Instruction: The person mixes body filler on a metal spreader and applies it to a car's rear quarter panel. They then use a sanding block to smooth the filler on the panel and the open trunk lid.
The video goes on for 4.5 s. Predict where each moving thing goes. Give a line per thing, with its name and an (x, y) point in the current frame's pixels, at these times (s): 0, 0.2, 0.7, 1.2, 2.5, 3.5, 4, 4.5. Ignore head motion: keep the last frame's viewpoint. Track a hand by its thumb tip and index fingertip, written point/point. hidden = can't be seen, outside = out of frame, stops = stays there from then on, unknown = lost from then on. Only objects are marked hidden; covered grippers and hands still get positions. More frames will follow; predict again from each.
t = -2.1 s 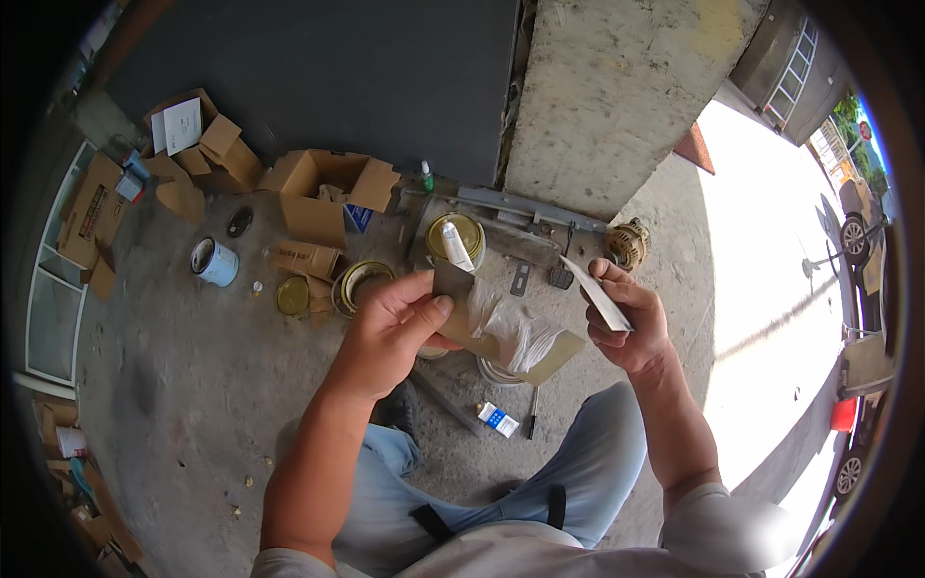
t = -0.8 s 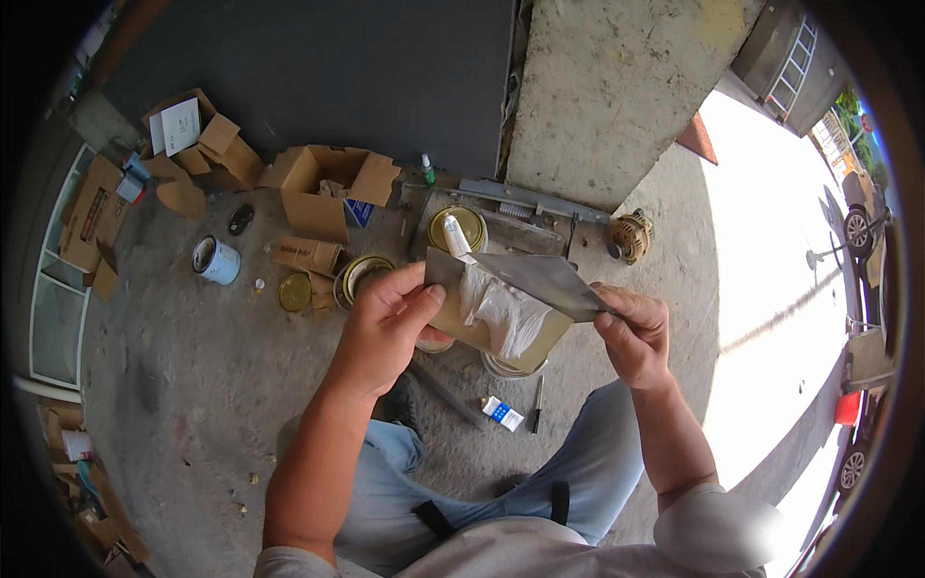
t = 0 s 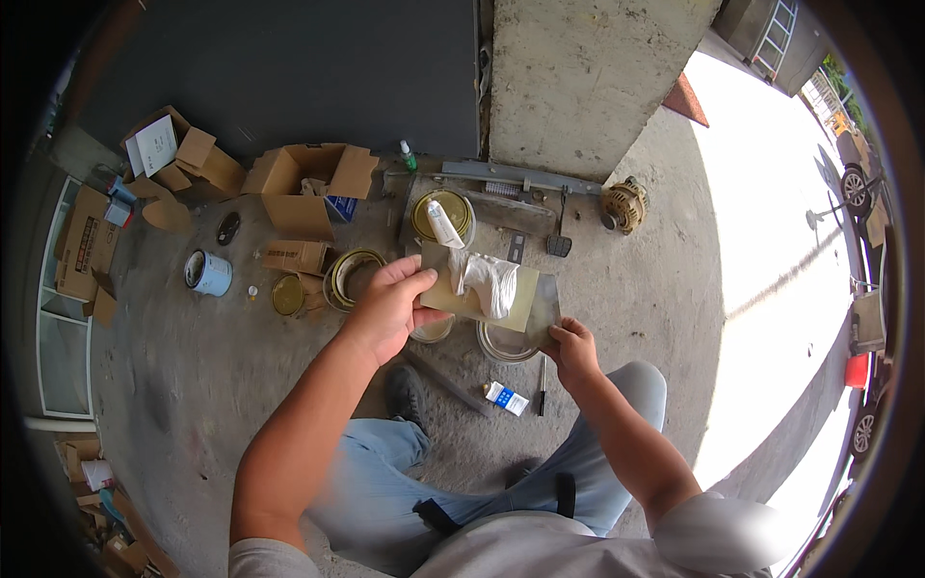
olive metal spreader loaded with filler: (478, 286) (471, 316) (490, 346) stops
gray steel spreader blade: (543, 311) (530, 344) stops
left hand: (428, 269)/(439, 263) (440, 305)/(449, 302) (469, 342)/(471, 342) (452, 392)/(452, 385) (500, 375)/(493, 378) (500, 375)/(491, 380) (498, 376)/(489, 380) (494, 382)/(486, 388)
right hand: (551, 327)/(548, 319) (530, 368)/(532, 365) (522, 391)/(525, 385) (495, 405)/(503, 409) (511, 373)/(513, 372) (512, 370)/(517, 377) (512, 366)/(518, 375) (507, 374)/(514, 383)

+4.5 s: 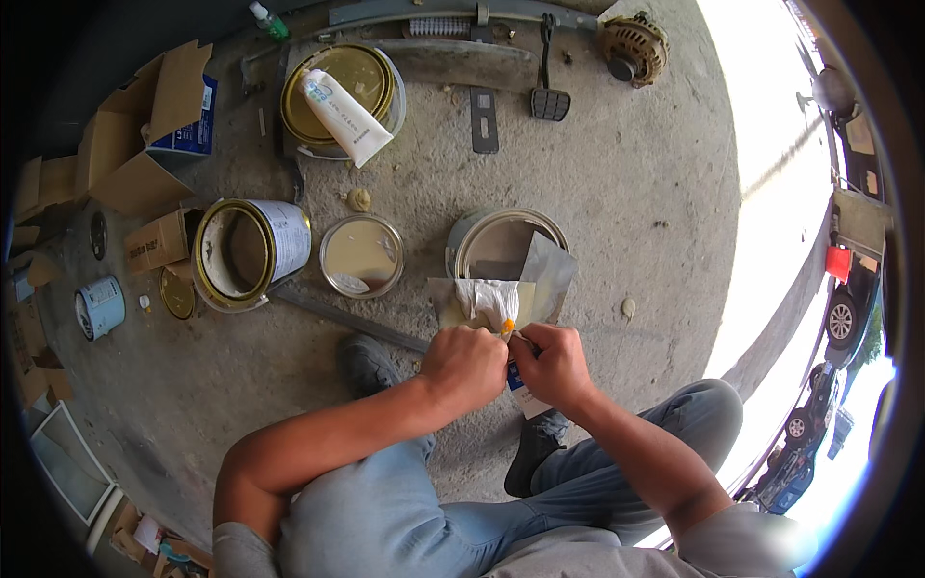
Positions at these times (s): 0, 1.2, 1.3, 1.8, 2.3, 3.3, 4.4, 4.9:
olive metal spreader loaded with filler: (481, 302) (462, 310) (451, 299) hidden hidden hidden hidden hidden
gray steel spreader blade: (548, 273) (576, 294) (615, 296) hidden hidden hidden hidden hidden
small blue and white hardener tube: (516, 373) (512, 342) stops
left hand: (497, 356)/(485, 364) (410, 309)/(422, 293) (384, 304)/(401, 274) unknown
right hand: (515, 340)/(528, 351) (599, 283)/(592, 274) (634, 287)/(626, 270) unknown

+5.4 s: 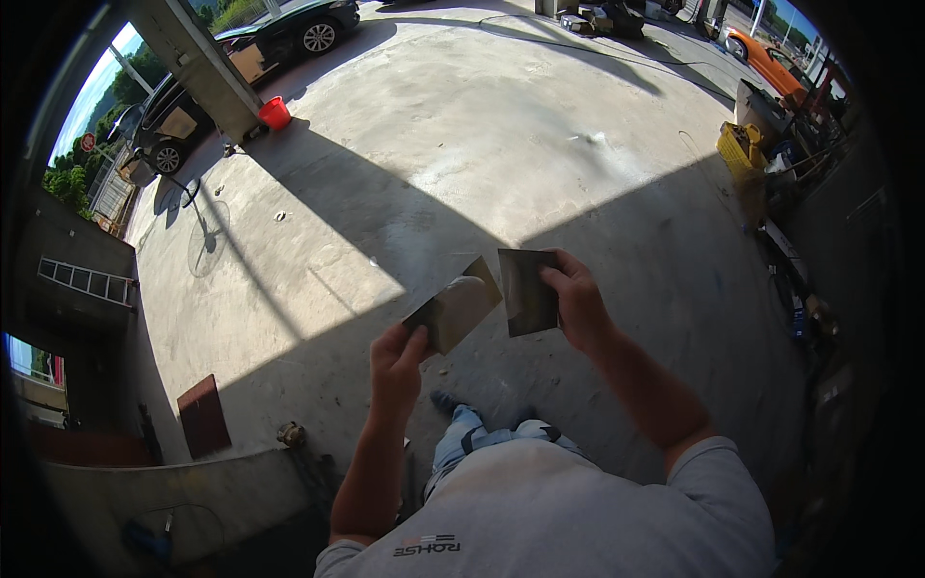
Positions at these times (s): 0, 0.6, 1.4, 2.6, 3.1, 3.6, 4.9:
olive metal spreader loaded with filler: (454, 308) (486, 301) (461, 325) (444, 307) (480, 282) (483, 340) (380, 371)
gray steel spreader blade: (529, 290) (505, 318) (542, 290) (520, 285) (499, 311) (491, 317) (445, 375)
left hand: (420, 328)/(430, 315) (477, 345)/(478, 315) (427, 339)/(434, 330) (409, 330)/(418, 314) (467, 342)/(468, 311) (447, 346)/(450, 337) (360, 404)/(366, 388)
right hand: (544, 268)/(529, 258) (520, 292)/(507, 285) (547, 299)/(530, 292) (537, 265)/(522, 258) (512, 289)/(502, 281) (517, 315)/(497, 301) (460, 368)/(450, 362)

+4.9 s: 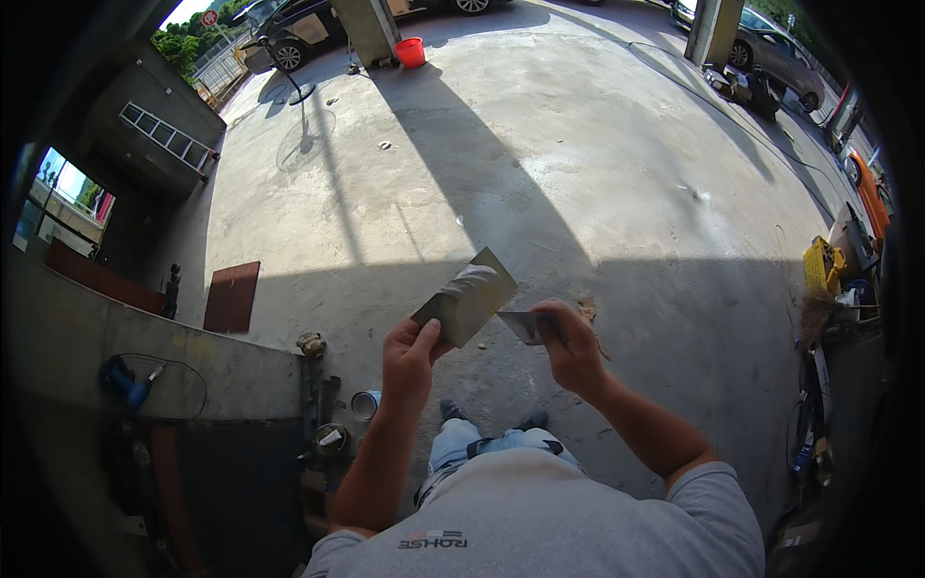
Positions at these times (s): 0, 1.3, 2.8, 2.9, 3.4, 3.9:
olive metal spreader loaded with filler: (465, 299) (293, 396) (267, 383) (268, 382) (293, 391) (277, 376)
gray steel spreader blade: (525, 327) (306, 373) (294, 358) (295, 366) (273, 341) (301, 333)
left hand: (433, 321)/(444, 310) (273, 400)/(279, 394) (255, 400)/(261, 385) (259, 397)/(264, 381) (281, 398)/(282, 386) (262, 390)/(268, 382)
right hand: (541, 326)/(535, 317) (315, 370)/(302, 370) (296, 342)/(291, 339) (297, 351)/(292, 348) (279, 327)/(270, 318) (319, 341)/(303, 336)

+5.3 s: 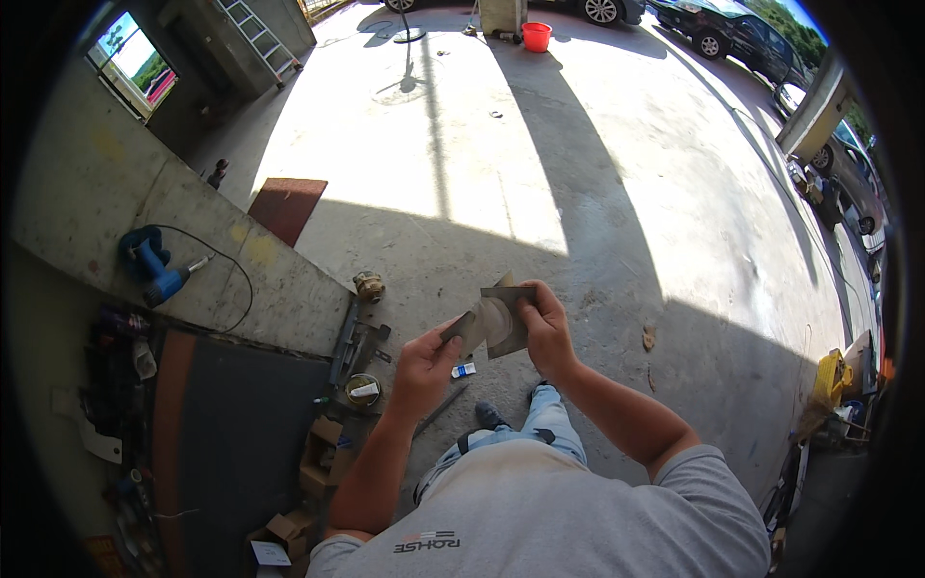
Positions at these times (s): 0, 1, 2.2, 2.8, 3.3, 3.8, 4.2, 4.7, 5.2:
olive metal spreader loaded with filler: (471, 321) (479, 326) (454, 307) (445, 298) (467, 319) (483, 334) (487, 339) (488, 332) (494, 342)
gray steel spreader blade: (507, 319) (537, 308) (506, 304) (462, 355) (509, 303) (525, 272) (533, 316) (522, 319) (512, 318)
left hand: (460, 341)/(465, 320) (453, 340)/(458, 331) (427, 322)/(440, 311) (413, 321)/(422, 308) (445, 335)/(453, 317) (480, 348)/(484, 331) (452, 342)/(456, 333) (486, 348)/(489, 335) (457, 340)/(465, 338)
right hand: (521, 297)/(513, 289) (550, 291)/(539, 286) (506, 346)/(481, 343) (499, 353)/(482, 344) (523, 285)/(516, 279) (548, 260)/(536, 243) (545, 310)/(531, 308) (536, 296)/(527, 288) (539, 322)/(524, 314)

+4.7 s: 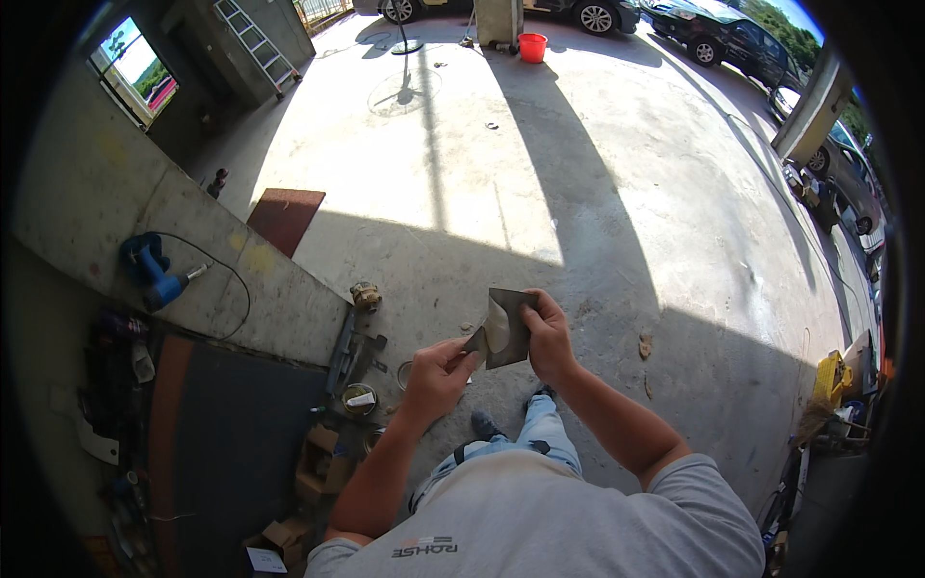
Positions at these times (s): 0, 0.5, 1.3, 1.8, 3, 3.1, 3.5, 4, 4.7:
olive metal spreader loaded with filler: (476, 340) (482, 349) (441, 313) (442, 309) (480, 343) (468, 327) (476, 337) (474, 341) (462, 312)
gray steel spreader blade: (510, 327) (498, 325) (496, 301) (512, 315) (509, 322) (532, 303) (507, 317) (522, 315) (498, 310)
left hand: (473, 355)/(478, 342) (446, 347)/(454, 345) (420, 327)/(430, 315) (416, 327)/(426, 318) (445, 345)/(450, 336) (439, 341)/(444, 332) (474, 349)/(479, 335) (437, 344)/(444, 337) (440, 325)/(451, 314)
right hand: (523, 303)/(514, 296) (525, 329)/(510, 321) (500, 339)/(476, 333) (524, 312)/(514, 298) (530, 320)/(513, 313) (543, 302)/(531, 297) (524, 297)/(515, 287) (537, 315)/(518, 308) (506, 347)/(485, 340)

